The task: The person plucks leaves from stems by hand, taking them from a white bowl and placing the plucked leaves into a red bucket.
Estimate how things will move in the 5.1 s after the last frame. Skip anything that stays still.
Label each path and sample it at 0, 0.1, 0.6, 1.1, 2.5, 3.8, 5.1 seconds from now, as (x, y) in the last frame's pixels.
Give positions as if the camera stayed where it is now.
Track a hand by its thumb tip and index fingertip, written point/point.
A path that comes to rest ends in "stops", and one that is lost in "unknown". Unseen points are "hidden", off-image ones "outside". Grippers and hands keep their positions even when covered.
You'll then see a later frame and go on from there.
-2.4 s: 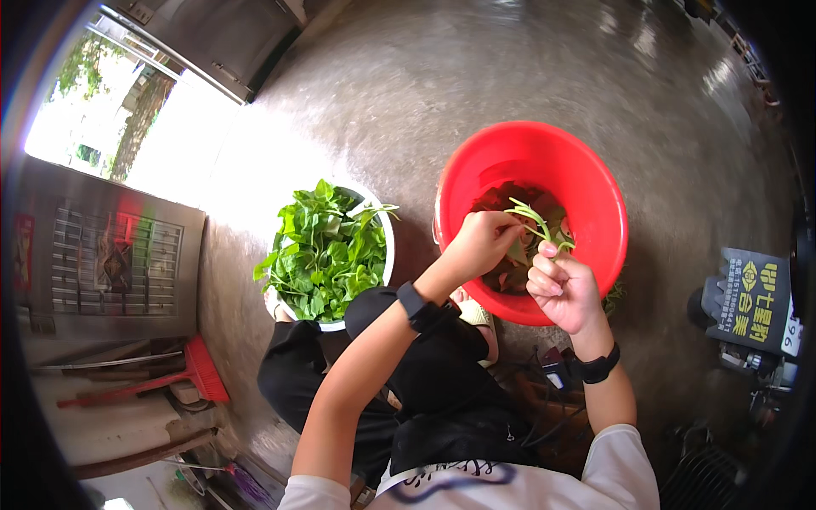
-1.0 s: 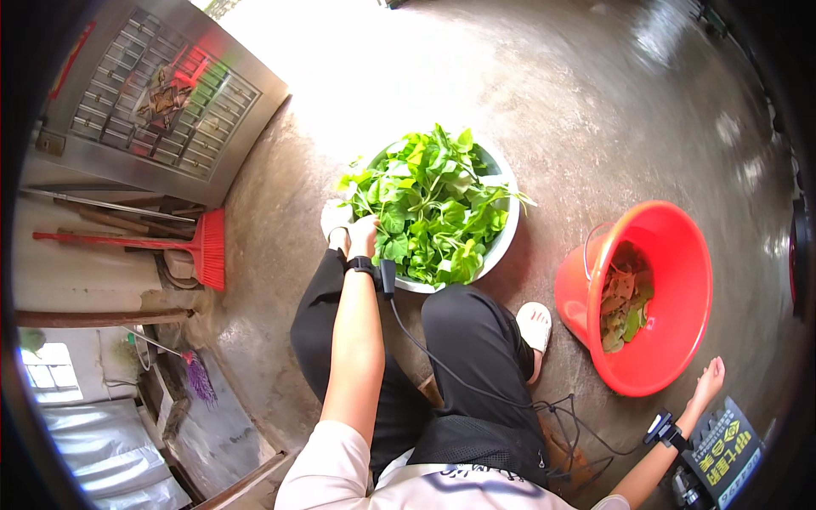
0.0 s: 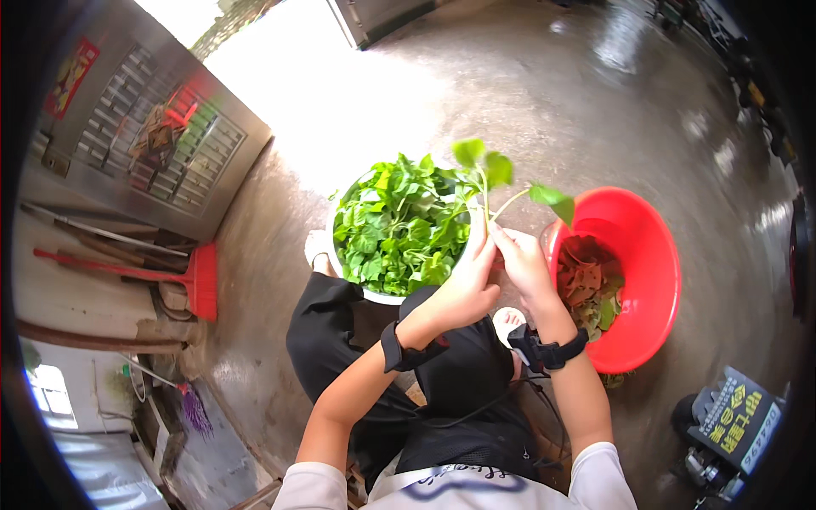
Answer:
branched leafy green sprig: (490, 201) (521, 208) (579, 235) (589, 243) (613, 285) (650, 344) hidden
left hand: (486, 280)/(493, 218) (510, 292)/(531, 235) (547, 271)/(551, 257) (506, 221)/(499, 223) (595, 266)/(595, 261) (625, 276)/(620, 270) (584, 152)/(586, 162)
right hand: (492, 228)/(477, 237) (525, 233)/(511, 238) (586, 249)/(572, 257) (590, 264)/(580, 263) (614, 306)/(604, 304) (657, 353)/(646, 348) (674, 337)/(672, 327)

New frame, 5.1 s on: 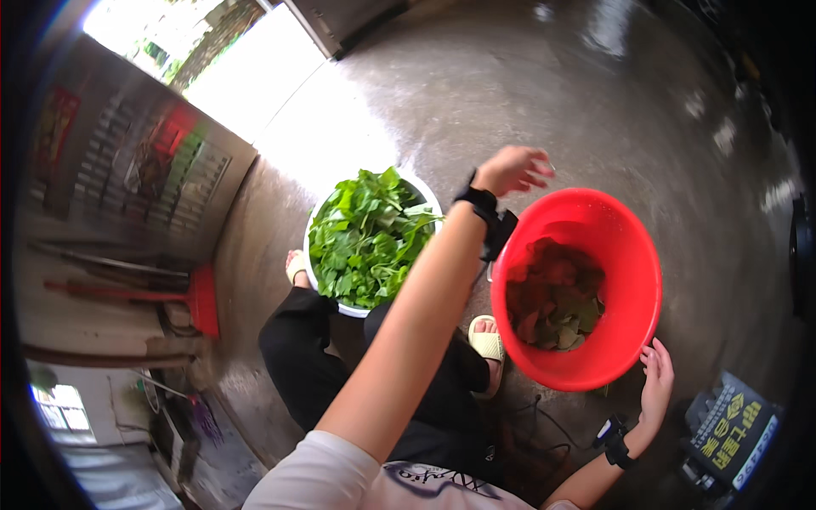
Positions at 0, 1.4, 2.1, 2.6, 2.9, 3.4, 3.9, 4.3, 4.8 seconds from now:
short leafy green sprig: hidden (319, 235) (335, 228) (355, 229) (421, 226) (628, 287) (655, 357) hidden hidden
left hand: (540, 153)/(546, 163) (312, 242)/(322, 241) (360, 241)/(345, 218) (351, 231)/(345, 215) (408, 221)/(406, 214) (625, 258)/(618, 261) (461, 125)/(464, 133) (378, 228)/(372, 222) (350, 202)/(354, 203)
right hand: (654, 354)/(653, 340) (325, 232)/(334, 236) (333, 227)/(332, 243) (365, 227)/(366, 243) (434, 230)/(428, 251) (636, 305)/(614, 315) (652, 366)/(655, 369) (667, 362)/(675, 363) (624, 290)/(630, 276)

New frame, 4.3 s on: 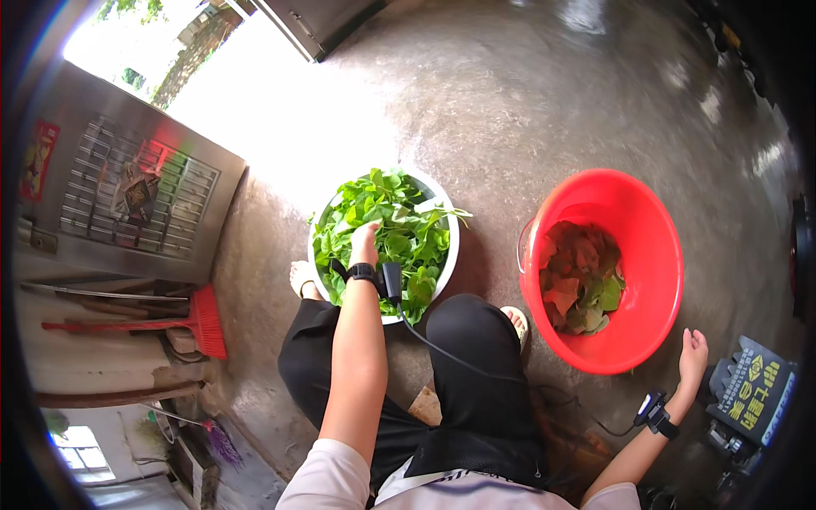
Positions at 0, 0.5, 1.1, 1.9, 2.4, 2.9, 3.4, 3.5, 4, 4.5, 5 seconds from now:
branched leafy green sprig: hidden hidden (394, 192) (542, 213) (568, 237) (608, 256) (634, 268) (634, 269) (626, 271) (637, 288) (640, 291)
left hand: (382, 227)/(374, 221) (352, 202)/(355, 203) (367, 166)/(388, 173) (518, 219)/(520, 201) (546, 233)/(548, 227) (582, 224)/(574, 226) (607, 304)/(604, 274) (606, 302)/(601, 283) (587, 290)/(591, 288) (587, 259)/(586, 241) (610, 255)/(608, 248)
right hand: (689, 331)/(695, 331) (655, 265)/(657, 250) (432, 182)/(421, 216) (552, 235)/(551, 229) (587, 259)/(586, 248) (614, 281)/(612, 279) (638, 287)/(626, 289) (634, 285)/(627, 286) (628, 290)/(624, 290) (645, 304)/(632, 306) (655, 313)/(640, 320)

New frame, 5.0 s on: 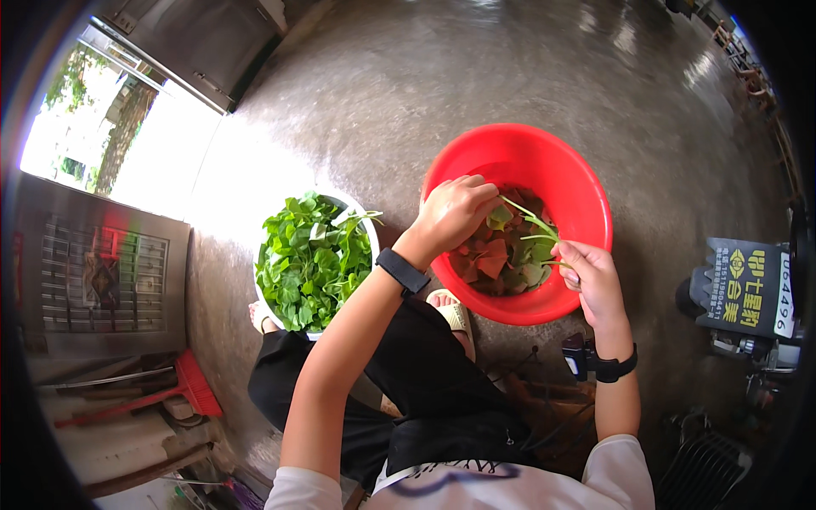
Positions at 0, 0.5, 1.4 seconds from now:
branched leafy green sprig: (542, 227) (618, 231) hidden
left hand: (498, 203)/(495, 198) (467, 186)/(457, 183) (345, 289)/(338, 292)
right hand: (564, 243)/(551, 255) (624, 239)/(616, 240) (662, 227)/(671, 220)

